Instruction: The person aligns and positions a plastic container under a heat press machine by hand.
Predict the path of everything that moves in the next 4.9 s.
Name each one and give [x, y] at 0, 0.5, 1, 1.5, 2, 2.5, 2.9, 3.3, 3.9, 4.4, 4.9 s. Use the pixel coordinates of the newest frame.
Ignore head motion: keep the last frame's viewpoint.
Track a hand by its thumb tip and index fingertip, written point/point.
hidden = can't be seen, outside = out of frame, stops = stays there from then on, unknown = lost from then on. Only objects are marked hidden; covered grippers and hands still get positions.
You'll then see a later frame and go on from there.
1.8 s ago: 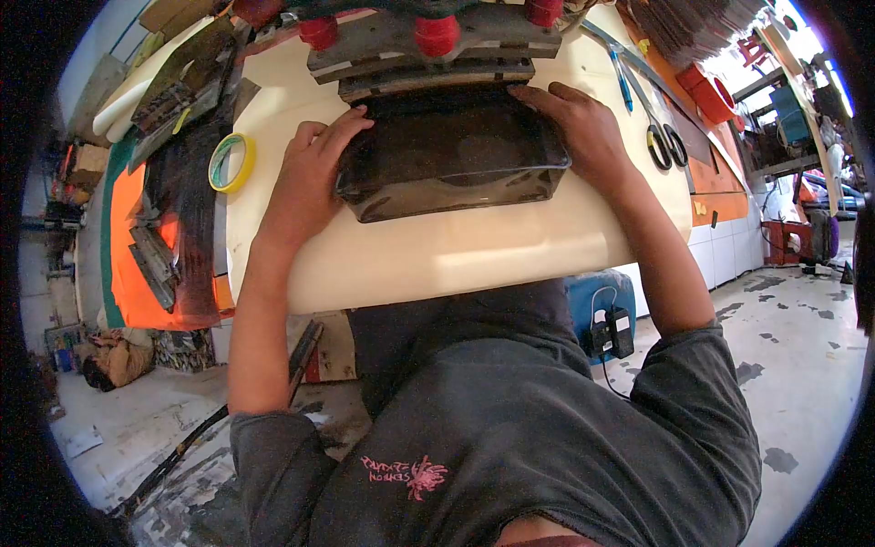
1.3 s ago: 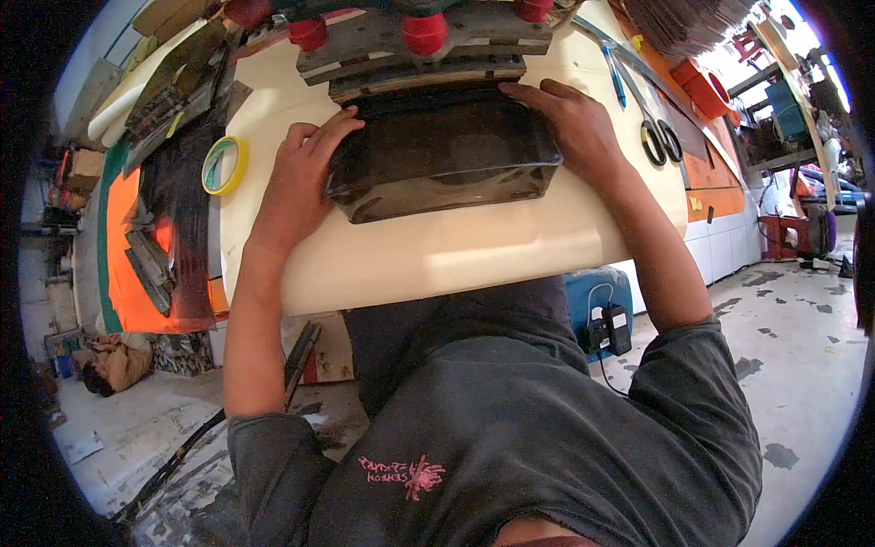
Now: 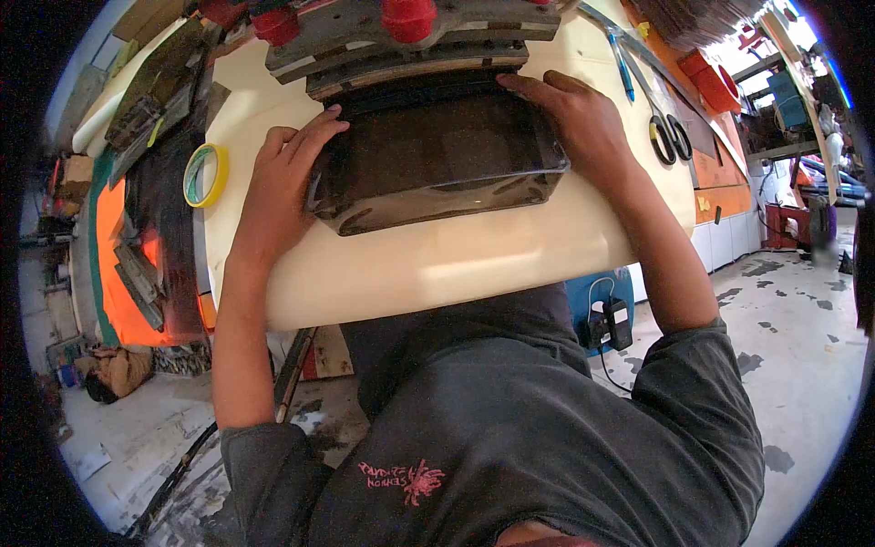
left hand: [329, 192]/[344, 123] [332, 187]/[344, 118] [330, 185]/[345, 120] [327, 184]/[343, 121] [309, 192]/[336, 129] [318, 236]/[309, 173] [318, 240]/[299, 198] [322, 243]/[304, 203] stops
right hand: [543, 106]/[508, 77] [542, 107]/[506, 77] [542, 108]/[507, 77] [541, 109]/[507, 76] [561, 121]/[518, 82] [560, 137]/[537, 108] [562, 142]/[538, 109] [571, 154]/[536, 113] [571, 154]/[536, 112] [560, 148]/[536, 115] [558, 144]/[536, 113]

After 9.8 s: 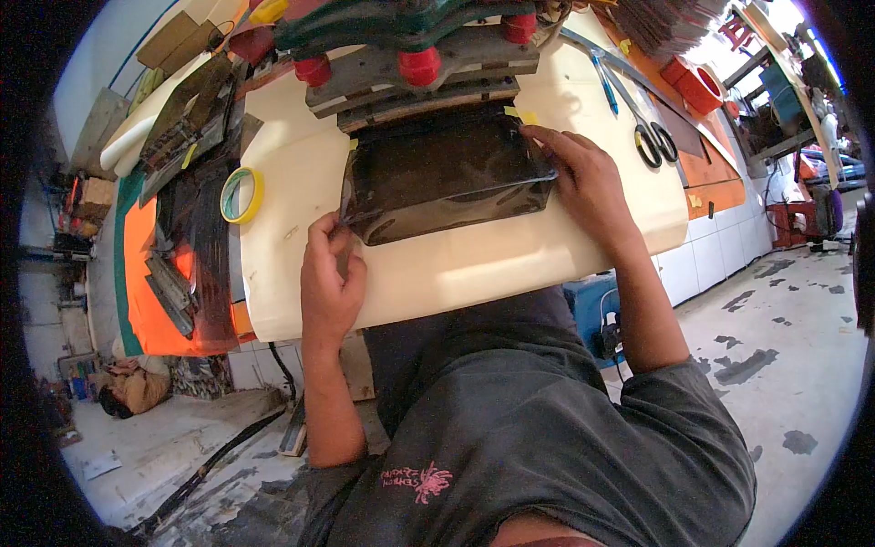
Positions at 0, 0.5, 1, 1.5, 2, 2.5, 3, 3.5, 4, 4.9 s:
left hand: [351, 252]/[336, 218] [328, 225]/[325, 164] [356, 206]/[369, 154] [368, 207]/[370, 155] [372, 211]/[370, 154] [363, 211]/[370, 155] stops
right hand: [550, 153]/[531, 129] [542, 140]/[519, 111] [532, 140]/[500, 104] stops

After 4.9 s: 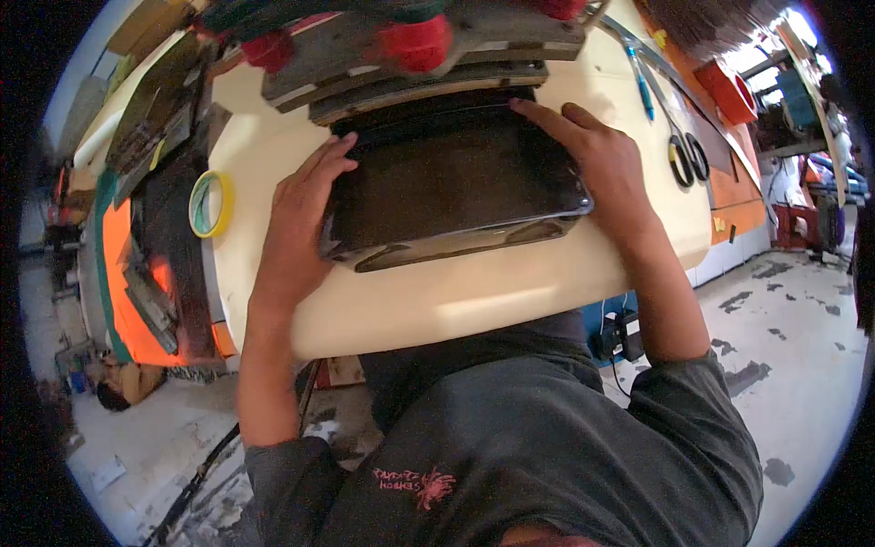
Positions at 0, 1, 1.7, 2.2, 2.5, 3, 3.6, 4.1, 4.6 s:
left hand: [349, 227]/[353, 162] [351, 221]/[354, 163] [353, 223]/[353, 163] [351, 219]/[349, 164] [341, 216]/[348, 164] [336, 217]/[350, 166] [350, 223]/[355, 166] [337, 224]/[351, 162] [332, 281]/[318, 241]
right hand: [558, 143]/[520, 100] [564, 141]/[522, 99] [565, 144]/[520, 100] [559, 142]/[517, 98] [554, 148]/[525, 99] [550, 152]/[524, 98] [556, 145]/[522, 101] [557, 150]/[526, 104] [587, 199]/[551, 148]

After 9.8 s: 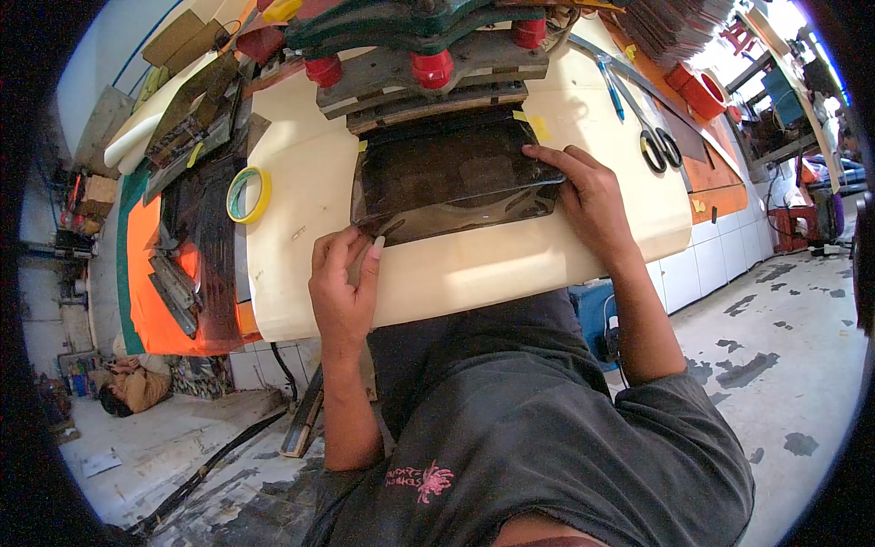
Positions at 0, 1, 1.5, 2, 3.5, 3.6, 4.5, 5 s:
left hand: [372, 247]/[356, 230] [372, 247]/[357, 230] [375, 246]/[356, 230] [373, 247]/[356, 229] [342, 213]/[359, 157] [349, 209]/[368, 151] [376, 209]/[379, 149] [373, 210]/[378, 151]
right hand: [560, 180]/[531, 148] [562, 182]/[532, 149] [561, 182]/[531, 148] [561, 179]/[531, 148] [543, 137]/[519, 108] [540, 137]/[513, 107] [537, 143]/[508, 111] [539, 144]/[507, 112]

